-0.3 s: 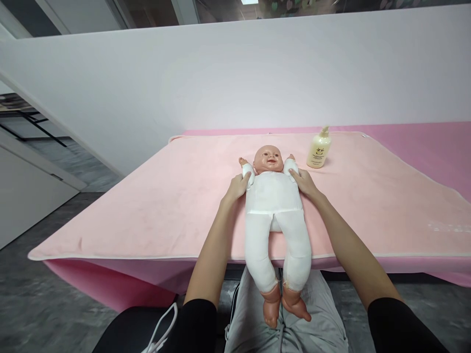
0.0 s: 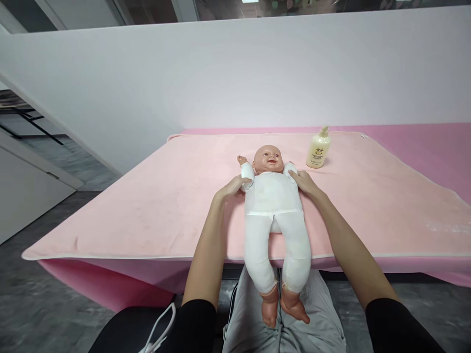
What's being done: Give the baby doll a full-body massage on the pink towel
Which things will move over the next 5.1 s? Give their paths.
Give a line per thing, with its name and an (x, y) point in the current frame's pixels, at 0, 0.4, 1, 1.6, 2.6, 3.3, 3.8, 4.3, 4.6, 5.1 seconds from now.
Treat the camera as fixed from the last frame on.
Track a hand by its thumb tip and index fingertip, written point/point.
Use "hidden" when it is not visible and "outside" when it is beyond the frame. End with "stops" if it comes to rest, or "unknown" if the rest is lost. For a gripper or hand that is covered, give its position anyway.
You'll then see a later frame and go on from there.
baby doll in white outfit: (273, 204) (273, 198) (275, 191) (276, 191) (276, 199) (276, 203) (276, 199) stops
left hand: (253, 181)/(252, 182) (248, 175)/(246, 168) (251, 192)/(250, 187) (250, 182)/(253, 180) (251, 173)/(250, 180) (251, 184)/(255, 179) unknown
right hand: (287, 171)/(291, 180) (292, 166)/(293, 169) (296, 176)/(294, 174) (296, 178)/(295, 173) (293, 170)/(294, 175) (293, 177)/(292, 178) unknown

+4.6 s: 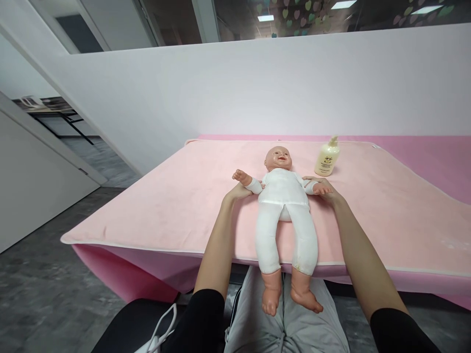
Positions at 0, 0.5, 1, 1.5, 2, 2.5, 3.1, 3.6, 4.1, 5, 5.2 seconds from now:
left hand: (254, 194)/(263, 186) (261, 180)/(263, 170) (266, 177)/(265, 175) (267, 171)/(268, 171) (263, 181)/(259, 172) (267, 183)/(266, 179) (260, 186)/(261, 186) (261, 187)/(262, 185) (262, 185)/(261, 181) (264, 175)/(262, 186) (264, 176)/(262, 186)
right hand: (307, 186)/(304, 183) (305, 178)/(305, 175) (301, 175)/(304, 182) (298, 179)/(299, 185) (303, 170)/(305, 175) (306, 174)/(308, 169) (305, 190)/(310, 187) (308, 189)/(307, 185) (307, 182)/(304, 177) (301, 177)/(302, 181) (301, 177)/(303, 183)

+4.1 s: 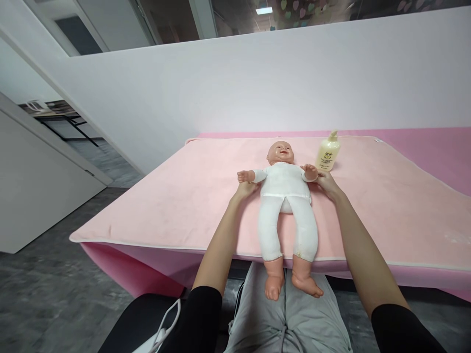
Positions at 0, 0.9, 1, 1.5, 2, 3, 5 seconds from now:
baby doll in white outfit: (284, 192) (286, 202) (285, 203) (286, 202) (284, 194) (285, 195) (285, 205)
left hand: (262, 182)/(261, 179) (263, 173)/(262, 183) (263, 173)/(262, 183) (265, 187)/(266, 178) (261, 179)/(259, 171) (263, 182)/(262, 177) (265, 180)/(257, 161)

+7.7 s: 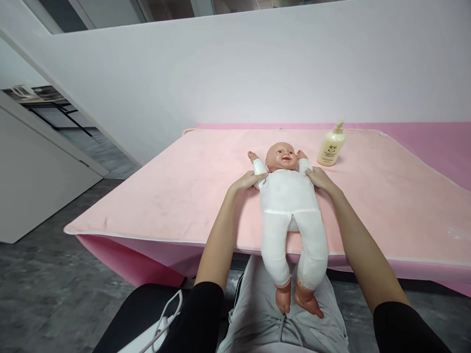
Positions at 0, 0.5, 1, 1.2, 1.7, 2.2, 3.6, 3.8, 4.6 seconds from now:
baby doll in white outfit: (289, 203) (287, 183) (289, 187) (287, 186) (287, 186) (288, 186) (285, 185) (286, 184) (289, 184)
left hand: (268, 175)/(265, 180) (263, 166)/(259, 162) (266, 184)/(269, 170) (261, 172)/(261, 163) (241, 165)/(238, 165) (219, 170)/(199, 164) (267, 172)/(269, 168) (273, 187)/(278, 182) (270, 242)/(280, 243)
right hand: (305, 173)/(305, 175) (313, 158)/(313, 150) (313, 172)/(309, 167) (315, 169)/(314, 162) (337, 165)/(341, 158) unknown

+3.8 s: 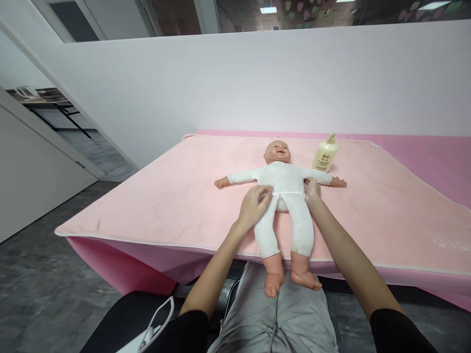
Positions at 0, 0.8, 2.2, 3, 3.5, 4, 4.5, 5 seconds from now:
left hand: (268, 193)/(273, 188) (262, 247)/(272, 248) (258, 199)/(252, 182) (259, 233)/(253, 211) (265, 195)/(258, 178) (272, 234)/(267, 209) (273, 190)/(266, 174) (258, 238)/(240, 221)

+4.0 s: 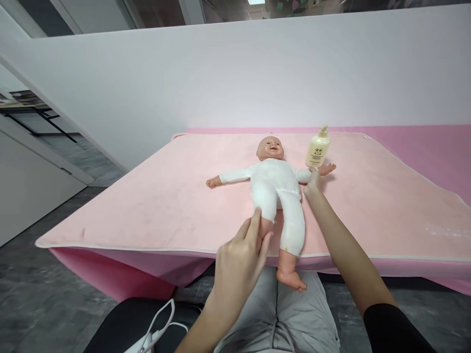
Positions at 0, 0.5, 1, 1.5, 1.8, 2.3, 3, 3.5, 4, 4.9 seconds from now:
left hand: (265, 233)/(259, 207) (266, 188)/(258, 172) (251, 238)/(230, 222) (257, 191)/(252, 182) (260, 225)/(247, 214) (255, 188)/(248, 185) (269, 248)/(262, 235) (261, 180)/(255, 178) (249, 251)/(235, 238) (253, 248)/(243, 236)

